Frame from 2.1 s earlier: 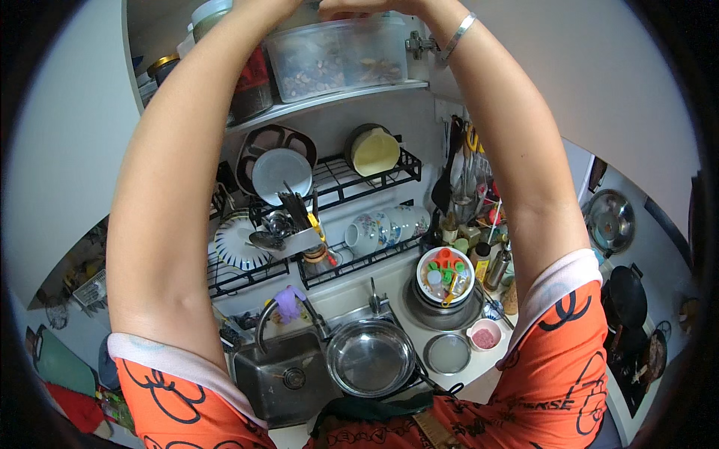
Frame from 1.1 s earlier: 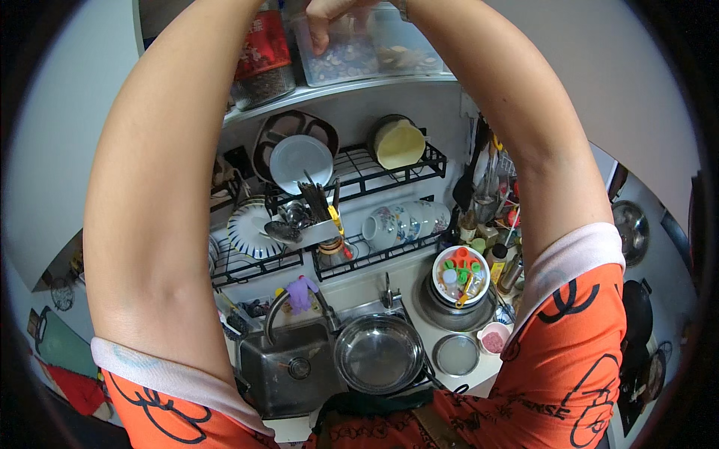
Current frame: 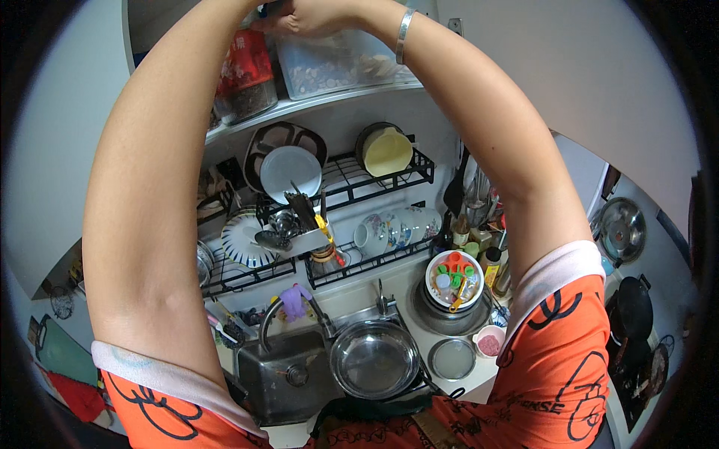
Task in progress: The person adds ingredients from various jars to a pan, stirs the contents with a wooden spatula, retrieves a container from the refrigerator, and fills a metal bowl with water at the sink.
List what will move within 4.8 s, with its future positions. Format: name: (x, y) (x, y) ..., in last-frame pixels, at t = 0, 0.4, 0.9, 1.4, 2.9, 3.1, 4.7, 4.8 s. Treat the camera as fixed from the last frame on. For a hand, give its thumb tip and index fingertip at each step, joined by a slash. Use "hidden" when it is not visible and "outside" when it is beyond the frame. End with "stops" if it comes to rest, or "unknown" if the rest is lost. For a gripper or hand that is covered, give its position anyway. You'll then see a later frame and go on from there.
left hand: outside outside outside outside (362, 81)/(353, 51) (407, 300)/(399, 266) (381, 370)/(380, 371) (429, 388)/(428, 390)
right hand: (263, 29)/(273, 25) (284, 56)/(293, 58) (284, 62)/(311, 48) (274, 25)/(271, 26) (484, 170)/(484, 204) (425, 270)/(433, 287) (584, 423)/(582, 431) (594, 433)/(594, 436)

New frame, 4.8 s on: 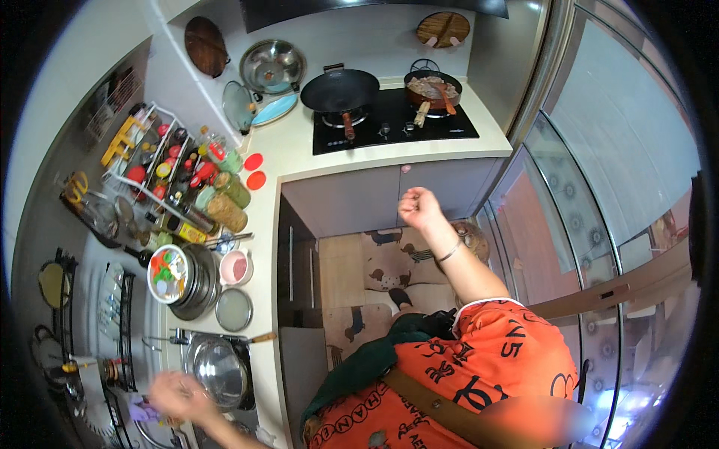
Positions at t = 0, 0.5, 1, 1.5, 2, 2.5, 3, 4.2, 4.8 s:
wooden spatula: (446, 99) (446, 99) (443, 92) (440, 77) (439, 65) (438, 71) hidden (466, 68) (446, 86)
left hand: (177, 379)/(178, 380) (371, 233)/(368, 230) (389, 185)/(387, 170) (424, 129)/(422, 136) (426, 123)/(428, 128) (429, 124)/(430, 131) (429, 125)/(431, 132) (428, 114)/(424, 117) (425, 119)/(420, 121)
right hand: (411, 190)/(412, 192) (449, 70)/(440, 82) (439, 83)/(442, 82) (457, 102)/(455, 100) (459, 82)/(457, 83) (466, 83)/(463, 83) (448, 75)/(449, 75) (490, 70)/(492, 73) (463, 101)/(462, 103)

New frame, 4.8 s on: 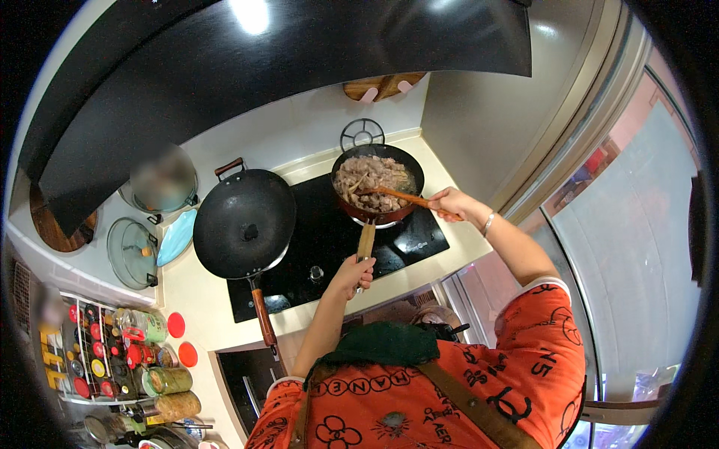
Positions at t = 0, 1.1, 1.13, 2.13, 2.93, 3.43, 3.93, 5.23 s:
wooden spatula: (404, 196) (413, 206) (410, 208) (412, 152) (376, 160) (442, 160) (411, 207) (404, 158)
right hand: (429, 203)/(426, 204) (434, 209)/(435, 216) (427, 214)/(428, 221) (438, 147)/(439, 149) (409, 151)/(412, 153) (466, 148)/(470, 146) (427, 215)/(427, 221) (406, 156)/(412, 150)

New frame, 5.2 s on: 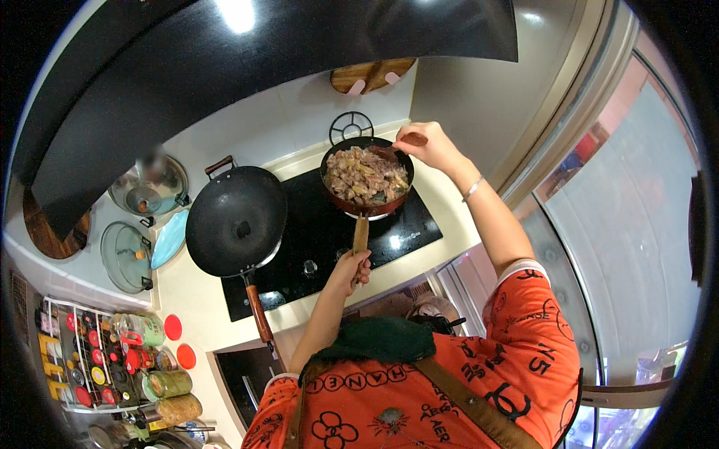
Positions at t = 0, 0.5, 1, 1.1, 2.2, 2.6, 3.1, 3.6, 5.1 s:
wooden spatula: (394, 147) (384, 176) (392, 165) (396, 154) (395, 158) (385, 158) (410, 138) (403, 187) (392, 138)
left hand: (368, 250)/(368, 252) (367, 252)/(370, 252) (364, 242)/(368, 242) (363, 243)/(366, 243) (361, 235)/(370, 239) (365, 247)/(368, 251) (366, 249)/(361, 250) (376, 249)/(370, 253) (371, 253)/(367, 258)
right hand: (396, 146)/(402, 140) (393, 185)/(395, 180) (405, 156)/(406, 161) (415, 147)/(416, 152) (412, 156)/(418, 157) (391, 161)/(396, 163) (413, 99)/(414, 110) (436, 178)/(431, 183) (397, 128)/(398, 131)

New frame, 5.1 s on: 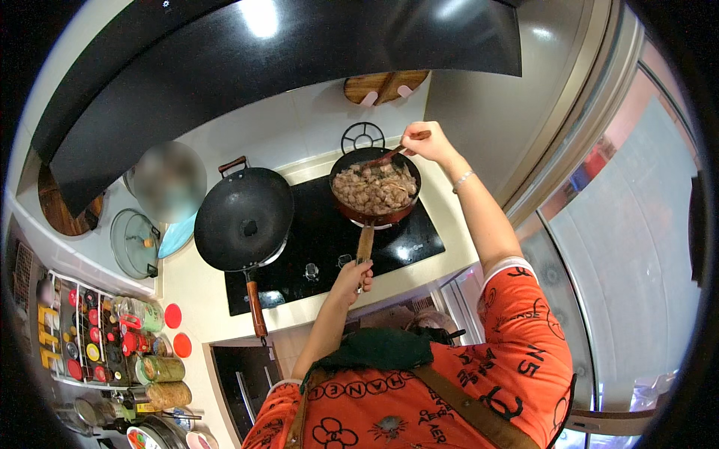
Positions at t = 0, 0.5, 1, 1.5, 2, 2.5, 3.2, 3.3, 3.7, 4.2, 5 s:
wooden spatula: (397, 149) (434, 152) (407, 197) (413, 168) (385, 158) (402, 148) (424, 147) (420, 145) (422, 159) (412, 200) (407, 153)
right hand: (402, 140)/(403, 142) (453, 111)/(453, 120) (440, 195)/(435, 198) (443, 151)/(437, 157) (395, 155)/(398, 156) (413, 141)/(414, 146) (428, 119)/(433, 132) (425, 124)/(428, 135) (422, 133)/(428, 136) (446, 193)/(441, 197) (414, 145)/(419, 146)

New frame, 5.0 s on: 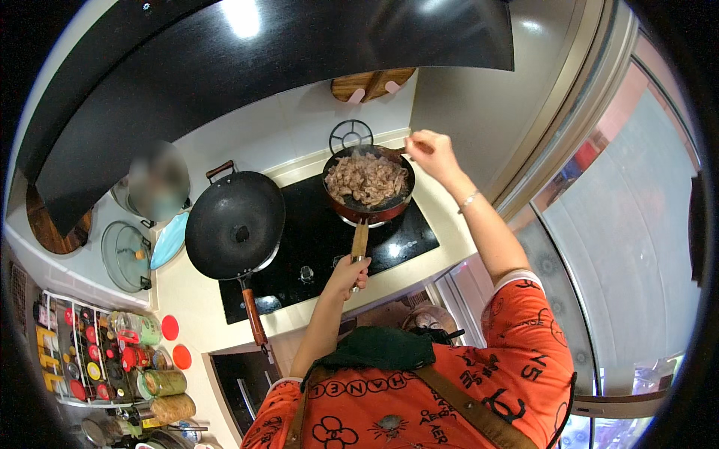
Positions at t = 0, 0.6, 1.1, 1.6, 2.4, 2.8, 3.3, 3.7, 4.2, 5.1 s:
wooden spatula: (400, 150) (405, 187) (397, 173) (392, 181) (399, 176) (395, 181) (401, 193) (391, 164) (410, 173) (416, 183)
right hand: (407, 142)/(411, 143) (415, 175)/(418, 181) (413, 179)/(417, 180) (409, 183)/(417, 187) (418, 177)/(419, 175) (410, 182)/(413, 181) (420, 190)/(419, 192) (406, 161)/(406, 164) (422, 183)/(423, 184) (431, 191)/(432, 194)

